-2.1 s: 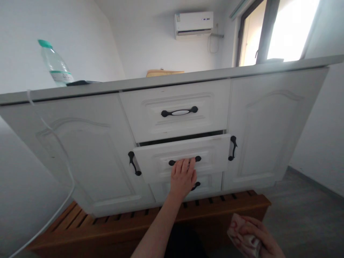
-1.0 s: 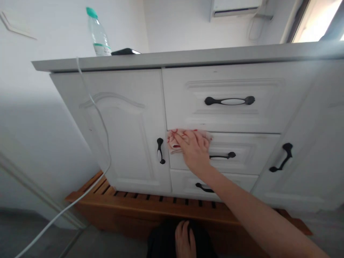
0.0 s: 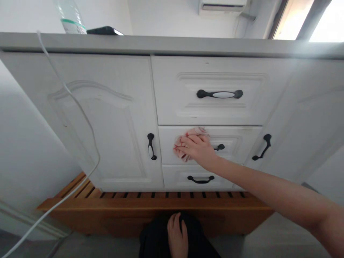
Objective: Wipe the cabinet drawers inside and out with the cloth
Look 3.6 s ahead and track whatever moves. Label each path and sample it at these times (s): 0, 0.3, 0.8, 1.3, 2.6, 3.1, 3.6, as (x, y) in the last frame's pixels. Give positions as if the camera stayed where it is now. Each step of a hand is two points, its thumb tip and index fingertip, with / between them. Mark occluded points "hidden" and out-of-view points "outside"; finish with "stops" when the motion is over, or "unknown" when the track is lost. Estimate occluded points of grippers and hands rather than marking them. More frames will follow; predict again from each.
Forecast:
pink cloth with red pattern: (190, 143) (231, 145) (214, 168) (172, 163) hidden (262, 229) (293, 230)
white drawer with black handle: (200, 178) (200, 178) (200, 178) (200, 178) (202, 178) (208, 202) (216, 244)
left hand: (180, 221)/(180, 214) (181, 222)/(180, 215) (182, 223)/(182, 216) (181, 223)/(180, 215) (203, 191)/(207, 181) (211, 218)/(216, 209) outside
right hand: (183, 149)/(178, 147) (235, 148)/(226, 144) (222, 175)/(215, 163) (172, 168)/(162, 162) unknown

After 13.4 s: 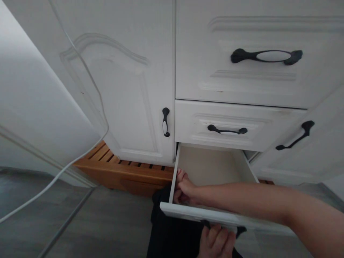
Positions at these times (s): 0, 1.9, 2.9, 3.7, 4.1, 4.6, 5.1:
pink cloth with red pattern: (180, 186) (270, 244) (243, 161) (183, 156) (225, 158) (235, 167) (203, 168)
white drawer with black handle: (223, 221) (215, 178) (211, 160) stops
left hand: (227, 241)/(231, 236) (210, 193)/(219, 183) (184, 199)/(183, 184) (185, 195)/(188, 188) (185, 195)/(188, 189) (187, 196)/(190, 189) (187, 197)/(190, 190)
right hand: (174, 174)/(171, 179) outside/(268, 240) (230, 156)/(246, 149) (184, 161)/(173, 158) (225, 163)/(215, 159) (231, 170)/(229, 163) (212, 173)/(202, 161)

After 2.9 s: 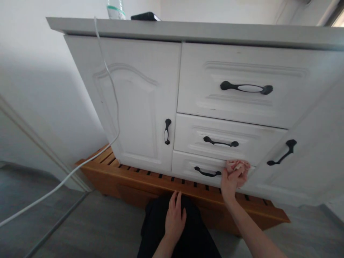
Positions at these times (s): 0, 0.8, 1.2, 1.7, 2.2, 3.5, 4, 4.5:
pink cloth with red pattern: (238, 172) (181, 163) (222, 169) (231, 179) (200, 177) (223, 186) (269, 245) (260, 241)
left hand: (179, 208)/(179, 193) (181, 204)/(184, 197) (181, 205)/(184, 198) (183, 206)/(186, 199) (183, 207)/(186, 199) (182, 205)/(185, 199) (183, 205)/(186, 199) (244, 250)/(240, 228)
right hand: (225, 167)/(241, 161) (182, 168)/(171, 164) (221, 174)/(212, 169) (228, 182)/(226, 175) (207, 182)/(199, 169) (228, 191)/(215, 183) (267, 241)/(265, 230) (268, 238)/(260, 216)

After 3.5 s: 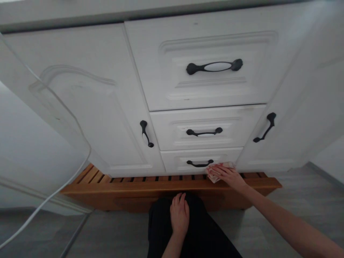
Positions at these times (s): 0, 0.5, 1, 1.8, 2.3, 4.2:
pink cloth with red pattern: (218, 172) (267, 214) (258, 217) (235, 214) (244, 220) (234, 209)
left hand: (182, 202)/(185, 194) (184, 202)/(186, 195) (245, 230)/(239, 210) (260, 236)/(227, 195) (242, 211)/(235, 203) (235, 207)/(222, 195)
right hand: (224, 175)/(210, 171) (265, 211)/(262, 201) (264, 213)/(255, 192) (241, 233)/(234, 205) (250, 215)/(245, 200) (255, 218)/(228, 212)

